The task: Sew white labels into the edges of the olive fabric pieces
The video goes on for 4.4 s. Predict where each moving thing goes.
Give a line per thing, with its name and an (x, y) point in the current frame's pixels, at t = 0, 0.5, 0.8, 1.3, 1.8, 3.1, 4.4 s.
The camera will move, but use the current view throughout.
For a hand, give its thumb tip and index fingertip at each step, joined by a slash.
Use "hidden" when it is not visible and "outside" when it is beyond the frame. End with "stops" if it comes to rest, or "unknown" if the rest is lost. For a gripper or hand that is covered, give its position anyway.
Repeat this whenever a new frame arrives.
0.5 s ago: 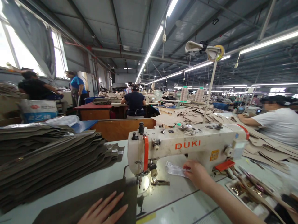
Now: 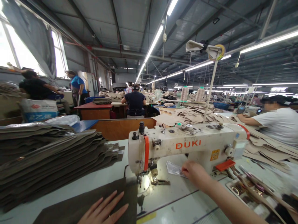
olive fabric piece: hidden hidden outside outside outside outside (87, 210)
white label: (176, 169) (162, 183) (130, 211) (126, 208) (119, 207) (121, 206) (126, 192)
right hand: (185, 171)/(183, 175) (172, 184)/(169, 191) (135, 206)/(129, 211) outside outside (139, 223)/outside (145, 194)/(141, 197)

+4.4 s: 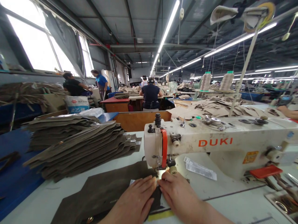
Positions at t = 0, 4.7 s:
olive fabric piece: (109, 193) (80, 136)
right hand: (162, 188)/(158, 190) (164, 194)/(161, 203)

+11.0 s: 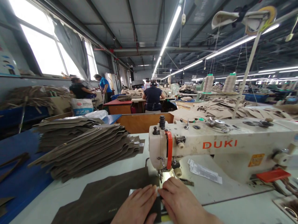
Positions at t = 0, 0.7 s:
olive fabric piece: (109, 198) (115, 190)
white label: (142, 192) (148, 182)
left hand: (151, 210)/(158, 193) (158, 199)/(162, 184)
right hand: (163, 200)/(159, 200) (166, 190)/(163, 190)

